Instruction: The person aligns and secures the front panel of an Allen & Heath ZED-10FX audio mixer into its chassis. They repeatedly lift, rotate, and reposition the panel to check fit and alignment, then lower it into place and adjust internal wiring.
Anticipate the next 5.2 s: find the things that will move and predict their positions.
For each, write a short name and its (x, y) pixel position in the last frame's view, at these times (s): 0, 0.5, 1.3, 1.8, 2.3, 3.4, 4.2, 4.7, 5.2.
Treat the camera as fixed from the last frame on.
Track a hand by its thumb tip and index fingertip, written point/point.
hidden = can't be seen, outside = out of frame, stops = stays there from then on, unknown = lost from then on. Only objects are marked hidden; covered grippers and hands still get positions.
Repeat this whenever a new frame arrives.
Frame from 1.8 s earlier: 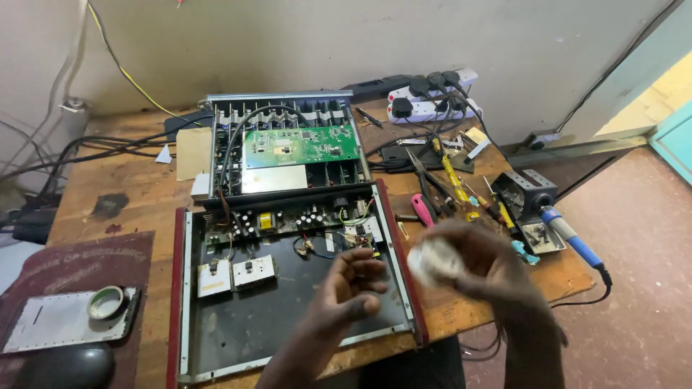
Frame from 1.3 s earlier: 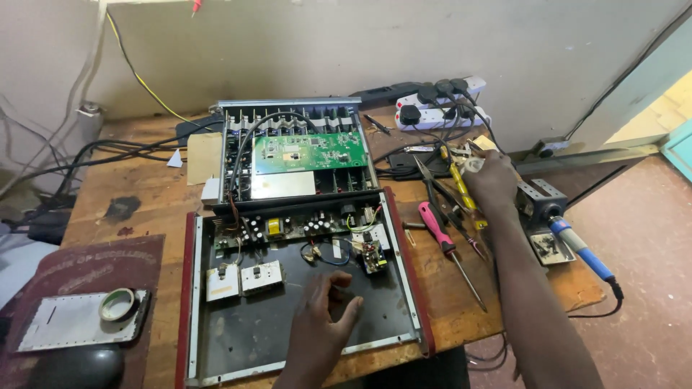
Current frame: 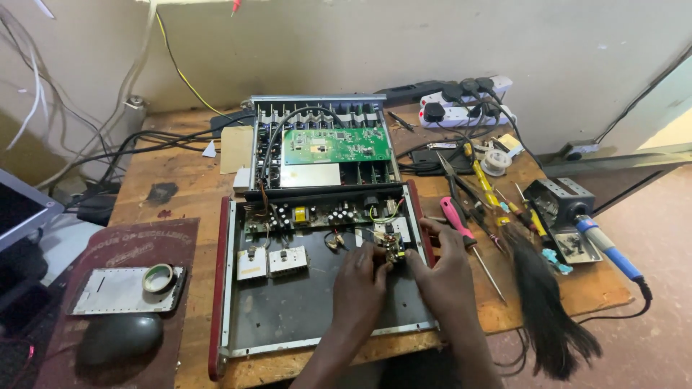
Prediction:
left hand: (387, 266)/(384, 260) (387, 266)/(382, 262) (382, 268)/(377, 256) (286, 171)/(279, 155) (235, 184)/(254, 159) (261, 154)/(251, 138) (277, 155)/(265, 148) (272, 154)/(263, 147) (271, 153)/(260, 148)
right hand: (409, 255)/(420, 223) (415, 252)/(422, 223) (414, 246)/(425, 221) (411, 246)/(422, 224) (414, 244)/(423, 220) (414, 246)/(422, 221) (377, 136)/(383, 138) (369, 139)/(375, 146) (374, 137)/(379, 137)

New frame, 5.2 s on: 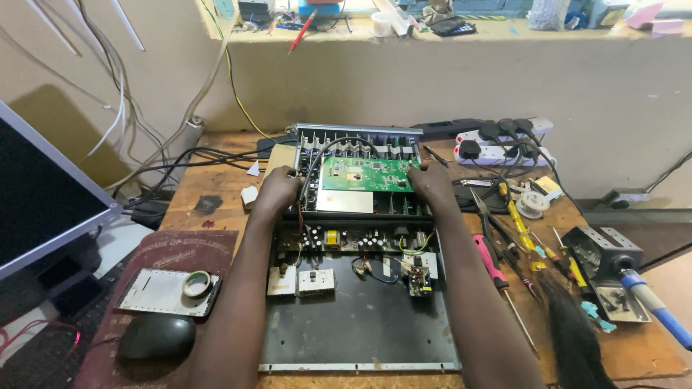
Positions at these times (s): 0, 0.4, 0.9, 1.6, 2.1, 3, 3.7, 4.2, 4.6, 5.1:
grey mixer front panel: (356, 174) (357, 175) (358, 172) (359, 148) (370, 148) (359, 197) (370, 240) (363, 272) (367, 292) (372, 298)
left hand: (308, 181)/(299, 175) (302, 178)/(300, 174) (288, 185)/(294, 166) (285, 153)/(277, 143) (282, 158)/(274, 136) (265, 215)/(257, 210) (257, 266)/(260, 246) (211, 291)/(251, 257) (215, 343)/(244, 285) (231, 367)/(242, 295)
right hand: (408, 174)/(413, 173) (403, 170)/(407, 175) (424, 145)/(425, 153) (429, 130)/(442, 115) (443, 154)/(450, 127) (491, 174)/(474, 176) (492, 192)/(476, 223) (481, 237)/(475, 260) (468, 282)/(453, 238) (472, 296)/(470, 219)

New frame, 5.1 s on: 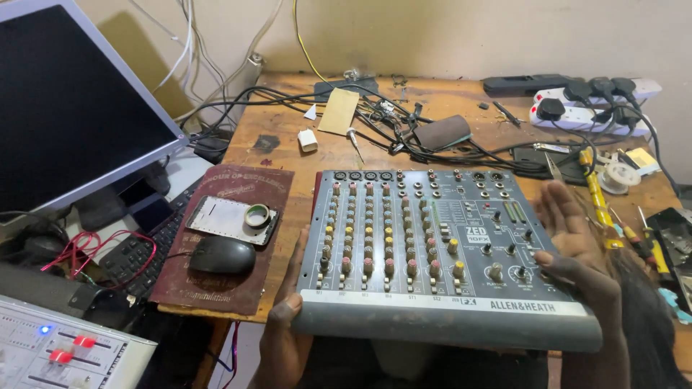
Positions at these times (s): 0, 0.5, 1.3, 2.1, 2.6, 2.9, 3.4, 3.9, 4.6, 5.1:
grey mixer front panel: (435, 251) (422, 255) (415, 242) (418, 242) (421, 239) (427, 212) (432, 191) (442, 181) (447, 180) (434, 174)
left hand: (297, 292)/(304, 231) (311, 304)/(302, 236) (320, 279)/(307, 226) (323, 294)/(303, 243) (317, 290)/(313, 250) (319, 230)/(317, 211) (317, 200)/(312, 210) (306, 198)/(309, 170) (303, 188)/(304, 157) (301, 190)/(305, 159)
right hand: (543, 264)/(552, 183) (513, 270)/(519, 208) (497, 257)/(498, 203) (524, 305)/(544, 248) (544, 309)/(538, 264) (526, 276)/(549, 223) (530, 251)/(555, 196) (534, 224)/(555, 173) (509, 220)/(524, 153) (431, 200)/(447, 157)

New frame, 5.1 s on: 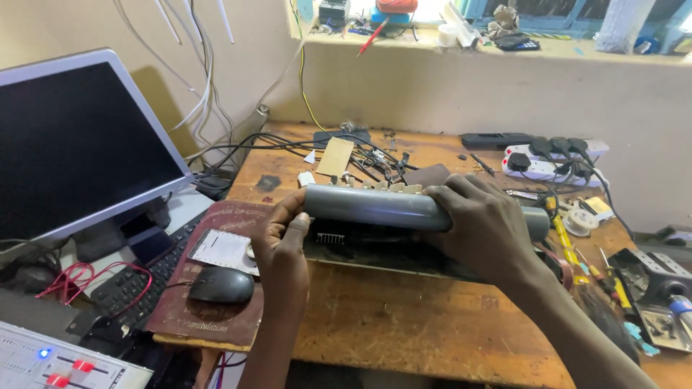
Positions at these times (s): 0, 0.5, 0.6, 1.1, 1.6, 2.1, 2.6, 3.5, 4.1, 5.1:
grey mixer front panel: (416, 207) (422, 197) (426, 190) (433, 174) (434, 163) (430, 192) (423, 200) (411, 254) (409, 263) (409, 269)
mixer chassis with red sides: (395, 255) (395, 255) (395, 255) (395, 255) (395, 255) (395, 255) (395, 255) (395, 255) (397, 287) (405, 285)
left hand: (304, 218)/(309, 192) (303, 221)/(301, 188) (303, 224)/(305, 189) (300, 221)/(304, 186) (299, 215)/(303, 182) (302, 204)/(304, 173) (276, 170)/(320, 170) (274, 256)/(289, 232) (286, 272)/(299, 249) (309, 289)/(314, 279)
right hand: (415, 231)/(427, 194) (413, 225)/(429, 182) (421, 222)/(439, 174) (428, 207)/(445, 154) (433, 196)/(444, 139) (425, 214)/(439, 172) (420, 229)/(430, 177) (431, 308)/(419, 260) (428, 341)/(398, 286) (474, 288)/(498, 262)

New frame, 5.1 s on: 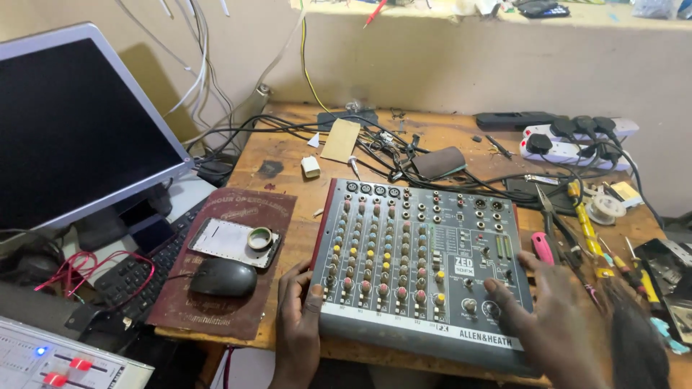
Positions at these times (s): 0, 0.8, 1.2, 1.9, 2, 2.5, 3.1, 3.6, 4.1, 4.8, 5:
grey mixer front panel: (422, 265) (419, 264) (420, 265) (423, 285) (423, 288) (419, 282) (419, 272) stops
left hand: (314, 286)/(320, 274) (319, 316)/(312, 298) (315, 264)/(319, 279) (305, 295)/(313, 300) (304, 298)/(312, 300) (311, 300)/(314, 300) (313, 278)/(317, 282) (321, 281)/(311, 271) (334, 331)/(301, 265) (342, 355)/(316, 268) (347, 348)/(317, 264)
right hand: (493, 286)/(518, 257) (526, 341)/(531, 313) (526, 283)/(520, 282) (537, 319)/(536, 310) (536, 321)/(532, 313) (525, 312)/(527, 309) (512, 294)/(519, 298) (512, 293)/(527, 302) (516, 297)/(534, 282) (519, 277)/(511, 256) (514, 278)/(509, 253)

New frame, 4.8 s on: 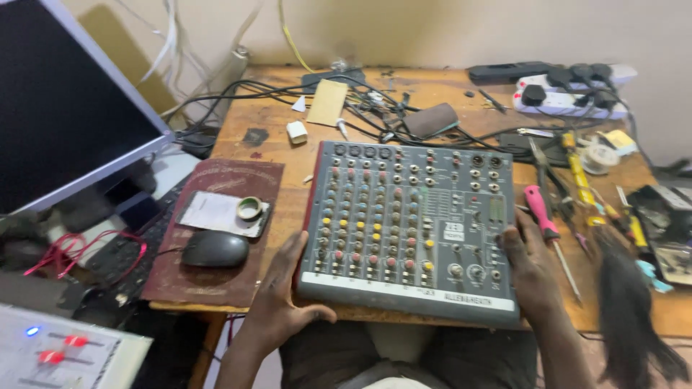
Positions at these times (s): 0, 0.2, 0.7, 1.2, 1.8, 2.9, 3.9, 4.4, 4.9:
grey mixer front panel: (411, 229) (408, 229) (407, 226) (409, 227) (401, 223) (392, 203) (387, 206) (369, 226) (378, 231)
mixer chassis with red sides: (408, 240) (409, 239) (413, 236) (419, 236) (412, 226) (402, 223) (403, 227) (387, 245) (395, 251)
left hand: (337, 315)/(305, 233) (342, 309)/(306, 229) (341, 310)/(302, 233) (346, 314)/(298, 232) (327, 291)/(282, 228) (406, 304)/(326, 250) (405, 311)/(345, 241) (330, 304)/(278, 234) (298, 240)/(296, 217)
right hand: (510, 229)/(502, 209) (505, 230)/(501, 207) (525, 236)/(509, 213) (517, 178)/(512, 158) (514, 167)/(494, 157) (513, 194)/(508, 216) (512, 206)/(482, 191) (483, 246)/(461, 233) (456, 276)/(458, 249)

